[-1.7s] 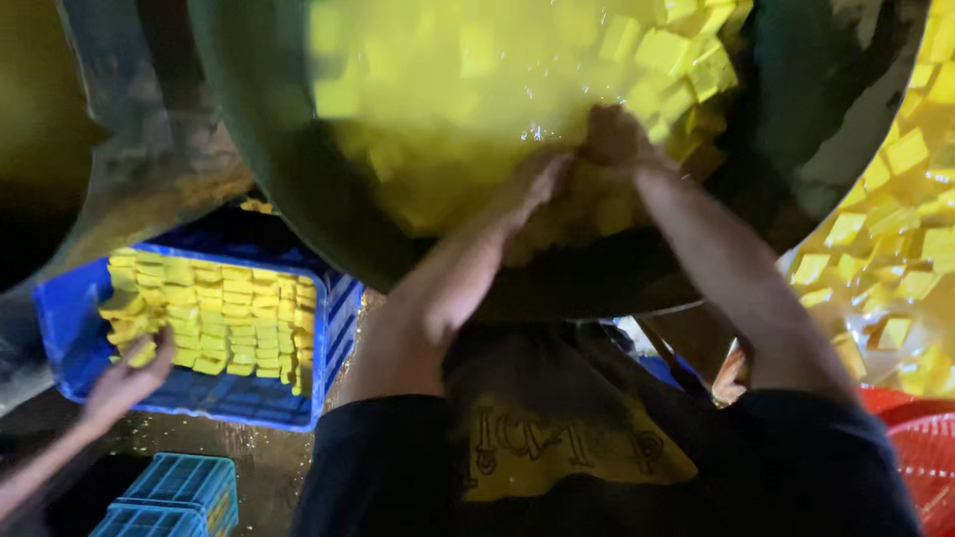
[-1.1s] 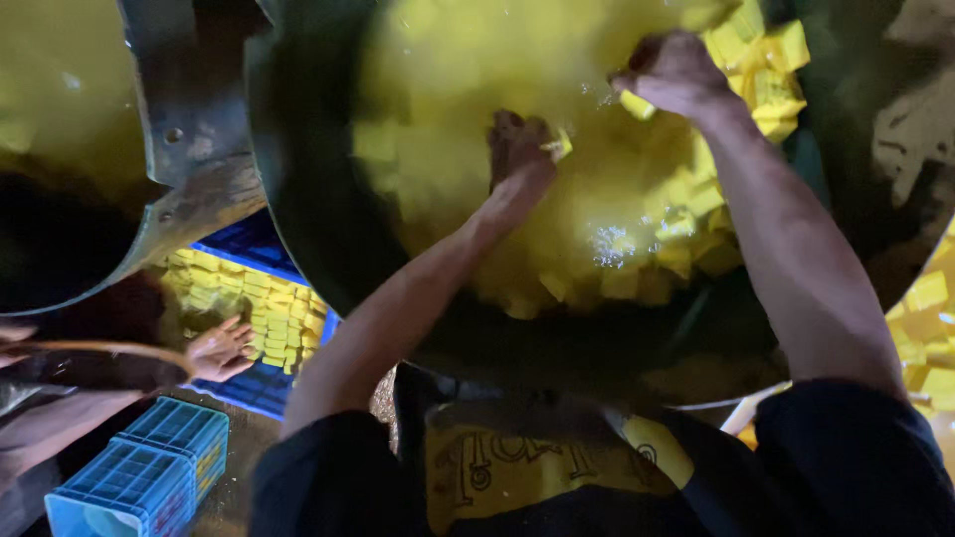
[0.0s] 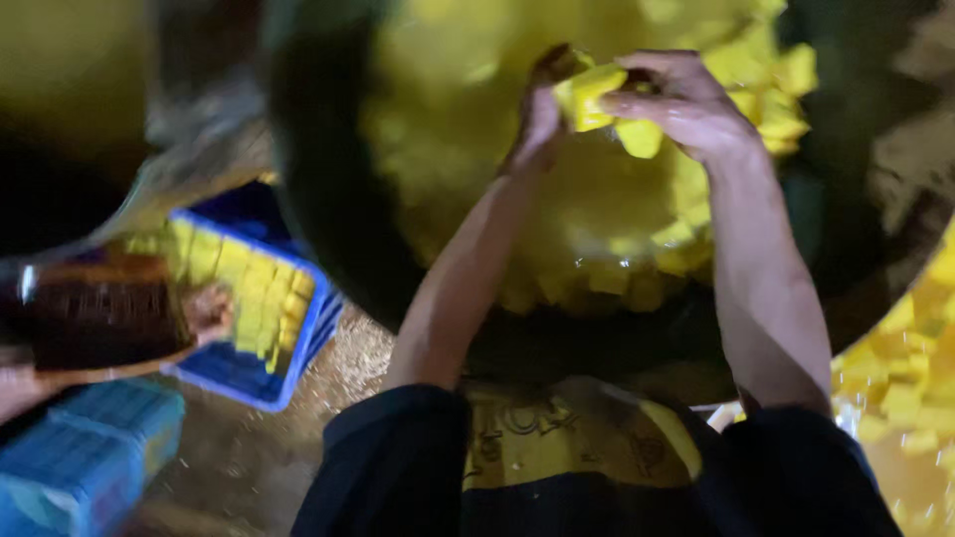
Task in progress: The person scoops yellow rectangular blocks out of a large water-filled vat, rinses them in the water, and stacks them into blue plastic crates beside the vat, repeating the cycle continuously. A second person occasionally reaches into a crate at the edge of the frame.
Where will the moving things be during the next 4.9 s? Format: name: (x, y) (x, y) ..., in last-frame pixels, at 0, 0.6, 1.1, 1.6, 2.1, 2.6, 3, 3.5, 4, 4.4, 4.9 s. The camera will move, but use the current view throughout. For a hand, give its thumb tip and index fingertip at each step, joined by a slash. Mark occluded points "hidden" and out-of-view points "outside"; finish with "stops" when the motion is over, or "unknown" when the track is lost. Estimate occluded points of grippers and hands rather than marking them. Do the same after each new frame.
stack of yellow tofu blocks: (582, 95) (531, 65) (549, 92) (601, 113) (589, 123) (485, 161) (381, 200) (211, 261) (316, 280) (311, 286) (295, 312)
left hand: (563, 45)/(580, 24) (504, 42)/(513, 23) (548, 64)/(547, 48) (624, 103)/(604, 53) (568, 62)/(603, 46) unknown
right hand: (612, 107)/(608, 72) (558, 81)/(548, 36) (654, 161)/(659, 128) (631, 121)/(642, 104) (616, 110)/(605, 80) (627, 146)/(612, 128) (513, 147)/(507, 123) (484, 170)/(471, 123) (288, 307)/(265, 273) (281, 306)/(286, 291) (278, 315)/(281, 279)

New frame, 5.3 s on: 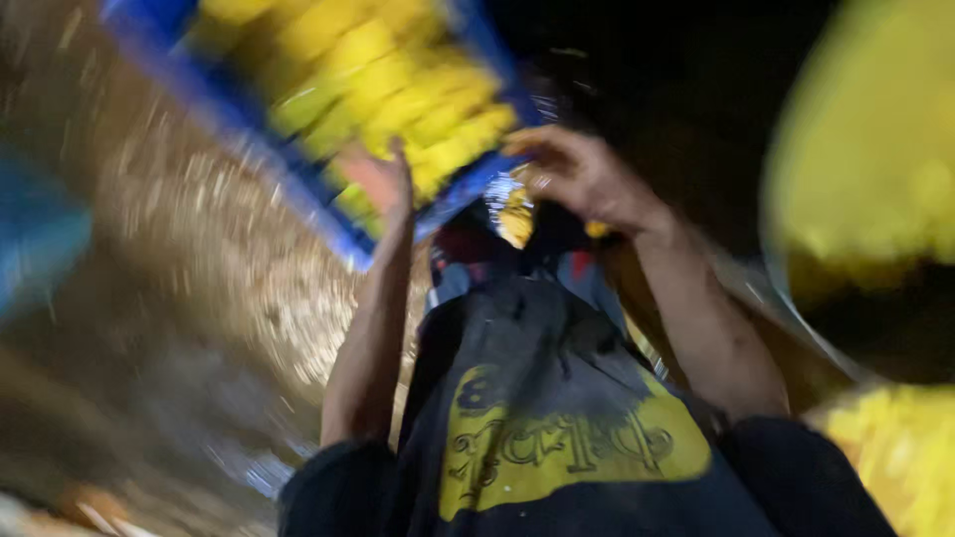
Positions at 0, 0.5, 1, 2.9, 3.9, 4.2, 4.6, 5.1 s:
stack of yellow tofu blocks: hidden hidden hidden (922, 90) (716, 70) (634, 62) (651, 137) (529, 156)
left hand: (404, 123)/(353, 112) (773, 253)/(790, 241) (695, 266)/(704, 255) (928, 32)/outside unknown
right hand: (531, 178)/(516, 140) (768, 252)/(781, 228) (779, 230)/(780, 202) (945, 124)/(944, 111) (688, 239)/(699, 225) (785, 206)/(792, 207) (691, 186)/(708, 149) (520, 156)/(521, 119)

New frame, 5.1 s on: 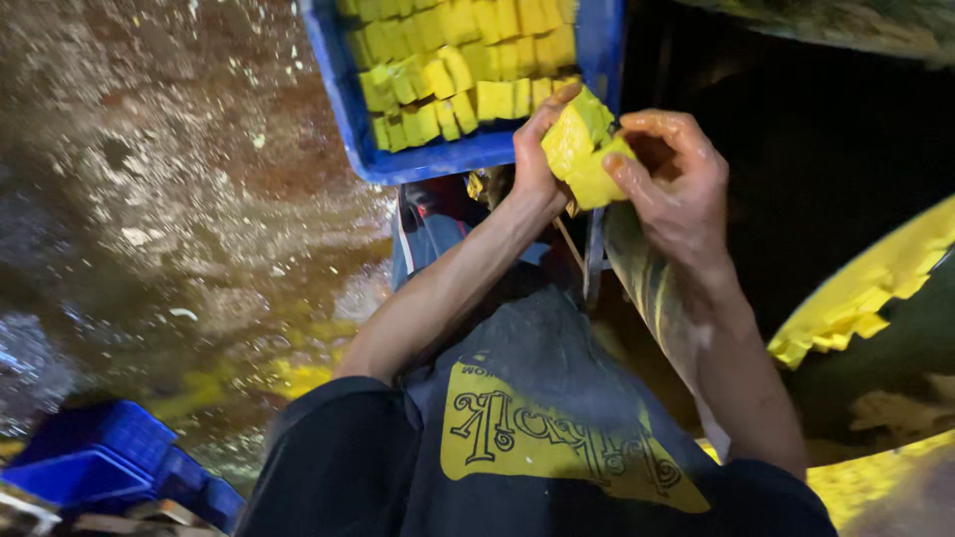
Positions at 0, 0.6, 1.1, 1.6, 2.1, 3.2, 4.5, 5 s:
stack of yellow tofu blocks: (588, 149) (562, 112) (510, 77) hidden hidden hidden hidden hidden
stack of yellow tofu blocks: hidden hidden hidden hidden hidden hidden (888, 246) (930, 235)
left hand: (564, 114)/(581, 83) (539, 47)/(587, 50) outside (575, 46)/outside (705, 354)/(718, 332) (712, 286)/(719, 282) (915, 216)/(933, 232) unknown
right hand: (610, 153)/(630, 119) (538, 121)/(553, 31) (488, 70)/(528, 28) (636, 228)/(648, 181) (678, 321)/(702, 304) (791, 300)/(784, 288) (858, 271)/(870, 263) (835, 275)/(835, 251)

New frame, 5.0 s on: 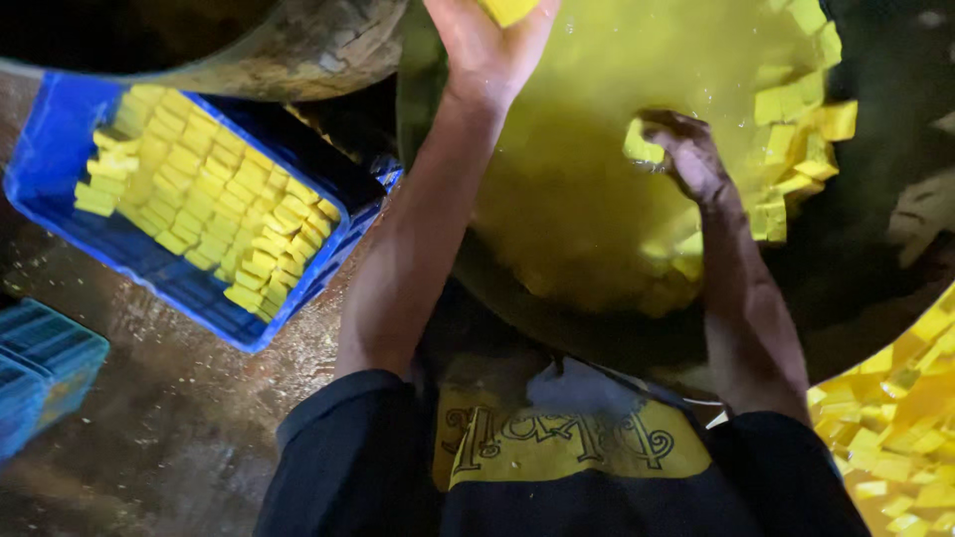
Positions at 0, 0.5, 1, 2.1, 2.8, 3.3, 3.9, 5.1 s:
stack of yellow tofu blocks: (563, 59) (408, 62) (257, 171) (211, 246) hidden hidden hidden hidden
right hand: (638, 126)/(628, 105) (504, 144)/(511, 122) (516, 173)/(511, 130) (194, 252)/(212, 229) (315, 282)/(301, 241) (553, 256)/(562, 234) (593, 132)/(592, 121) (631, 101)/(632, 92)

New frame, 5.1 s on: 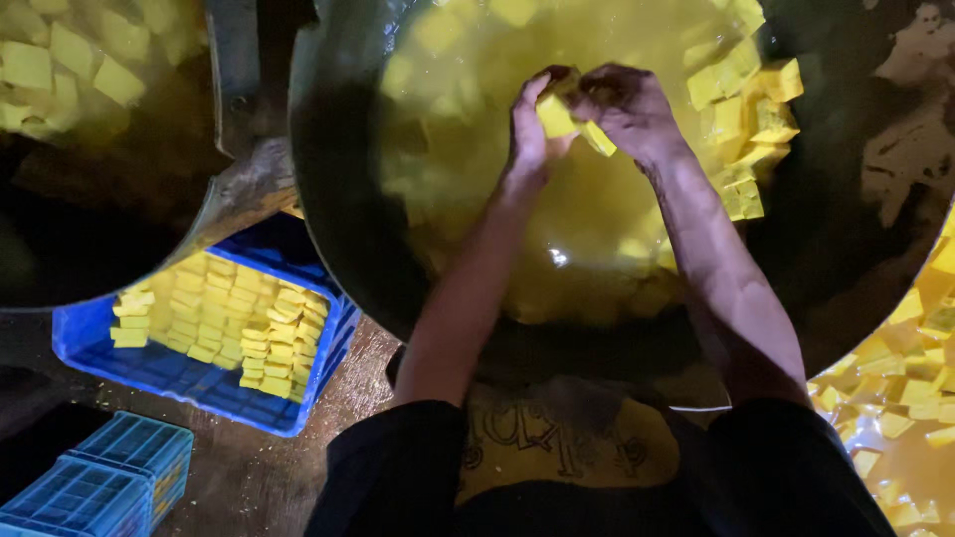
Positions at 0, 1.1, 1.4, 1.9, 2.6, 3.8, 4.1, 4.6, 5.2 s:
stack of yellow tofu blocks: (563, 115) (361, 90) (326, 139) (243, 266) (312, 315) hidden hidden hidden hidden
left hand: (541, 63)/(566, 53) (297, 81)/(311, 50) (258, 147)/(268, 93) (199, 289)/(199, 241) (278, 290)/(305, 253) (339, 274)/(301, 261) (499, 157)/(513, 134) (476, 151)/(474, 152) (501, 85)/(517, 58)
right hand: (577, 104)/(576, 93) (429, 101)/(420, 89) (411, 104)/(402, 103) (418, 182)/(394, 139) (282, 350)/(252, 312) (441, 300)/(440, 243) (550, 209)/(560, 174) (528, 198)/(527, 172) outside

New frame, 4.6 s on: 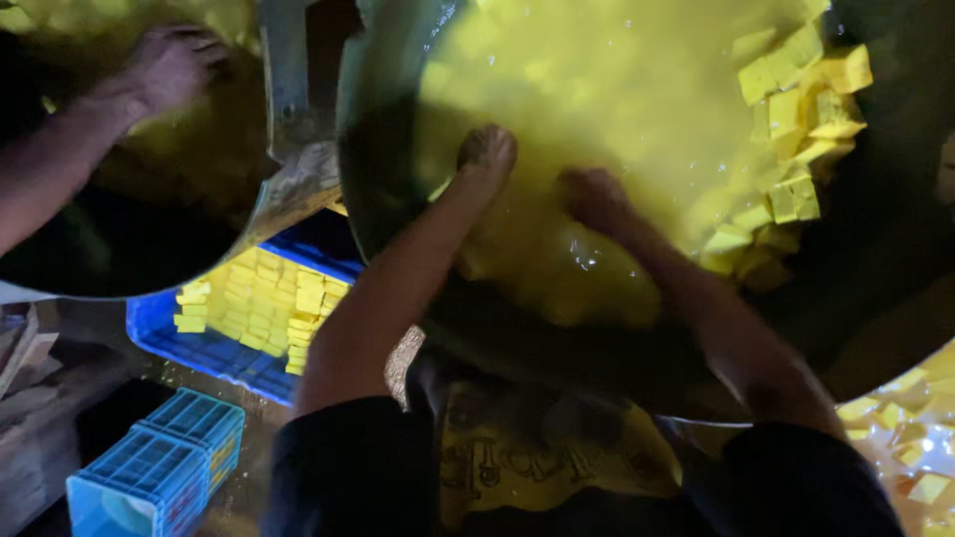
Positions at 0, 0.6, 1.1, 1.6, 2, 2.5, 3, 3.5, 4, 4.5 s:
stack of yellow tofu blocks: hidden hidden (590, 82) (572, 72) (499, 98) (373, 142) (257, 302) (288, 323) (251, 340) (280, 321)
left hand: (505, 156)/(503, 156) (529, 92)/(545, 65) (572, 30)/(575, 7) (537, 33)/(567, 5) unknown
right hand: (555, 203)/(555, 176) outside (607, 78)/(618, 64) (599, 66)/(601, 47) (610, 125)/(603, 114) (434, 157)/(425, 145) (450, 228)/(439, 196) (249, 364)/(231, 333) (233, 351)/(254, 327) (251, 320)/(259, 290)

